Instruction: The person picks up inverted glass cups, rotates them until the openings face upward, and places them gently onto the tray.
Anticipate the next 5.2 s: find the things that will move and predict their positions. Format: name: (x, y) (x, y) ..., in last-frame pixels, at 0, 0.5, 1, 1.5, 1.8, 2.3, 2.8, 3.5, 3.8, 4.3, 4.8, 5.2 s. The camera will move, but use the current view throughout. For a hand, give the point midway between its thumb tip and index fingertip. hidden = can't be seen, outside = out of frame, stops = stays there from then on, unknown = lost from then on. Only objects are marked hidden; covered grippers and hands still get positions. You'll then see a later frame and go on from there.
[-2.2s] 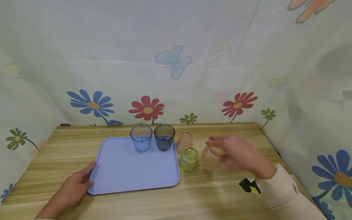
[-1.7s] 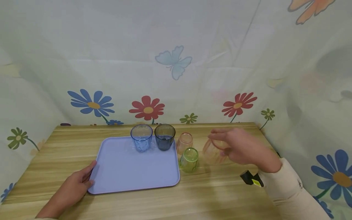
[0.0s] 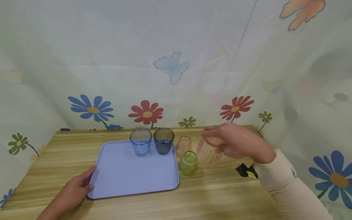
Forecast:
pink glass cup: (210, 149) (206, 149) (201, 149) (197, 148) (195, 148) (193, 149) (189, 149) (186, 148) (183, 148) (179, 148) (174, 148) (170, 148)
right hand: (205, 142) (200, 141) (196, 141) (192, 141) (192, 142) (191, 144) (188, 143) (180, 141) (179, 141) (175, 141) (171, 140) (165, 140)

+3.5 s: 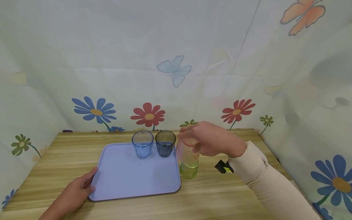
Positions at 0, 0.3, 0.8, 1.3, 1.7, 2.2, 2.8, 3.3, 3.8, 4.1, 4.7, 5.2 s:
pink glass cup: (188, 150) (186, 150) (182, 150) (177, 150) (173, 150) (169, 151) (165, 151) (162, 151) (157, 152) (154, 152) (148, 152) (142, 152)
right hand: (183, 143) (181, 143) (178, 142) (173, 142) (168, 142) (164, 143) (160, 143) (156, 143) (150, 144) (147, 145) (141, 147) (137, 146)

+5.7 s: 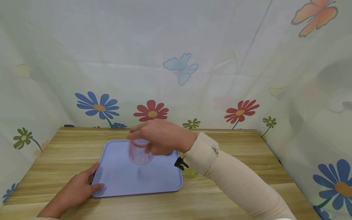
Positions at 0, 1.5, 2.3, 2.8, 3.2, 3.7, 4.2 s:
pink glass cup: (141, 151) (131, 150) (125, 149) (126, 144) stops
left hand: (101, 171) (114, 158) (122, 150) (119, 146) (117, 145) (115, 144) (114, 144)
right hand: (135, 144) (126, 144) (124, 143) (127, 139) (130, 139) (132, 141) (133, 142)

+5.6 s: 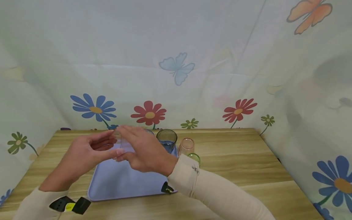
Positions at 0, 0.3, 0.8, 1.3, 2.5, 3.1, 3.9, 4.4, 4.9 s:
pink glass cup: (127, 143) (127, 140) (129, 140) (128, 144) (119, 139) (116, 132) (115, 128) stops
left hand: (117, 138) (115, 136) (116, 133) (118, 135) (113, 130) (111, 124) (110, 120) stops
right hand: (116, 141) (118, 137) (125, 131) (125, 134) (118, 132) (115, 125) (115, 122) (114, 123) (113, 126)

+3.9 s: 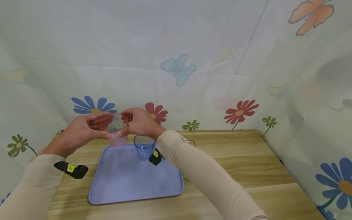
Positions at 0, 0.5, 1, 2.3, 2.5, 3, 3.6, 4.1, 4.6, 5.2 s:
pink glass cup: (117, 130) (116, 130) (115, 131) (115, 134) (115, 134) (117, 135) (116, 137) (117, 138) (118, 140) (118, 144)
left hand: (111, 122) (110, 122) (110, 124) (111, 127) (111, 127) (112, 129) (112, 130) (113, 132) (114, 134) (114, 138)
right hand: (117, 124) (116, 125) (115, 128) (116, 130) (116, 130) (117, 130) (117, 133) (117, 135) (119, 138) (120, 142)

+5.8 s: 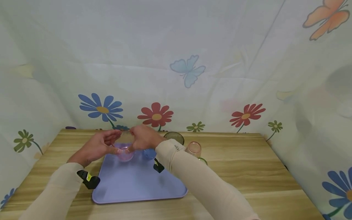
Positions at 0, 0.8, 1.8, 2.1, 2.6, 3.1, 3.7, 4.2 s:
left hand: (122, 140) (120, 140) (127, 143) (127, 145) (122, 150) (115, 155) (113, 167) (108, 168)

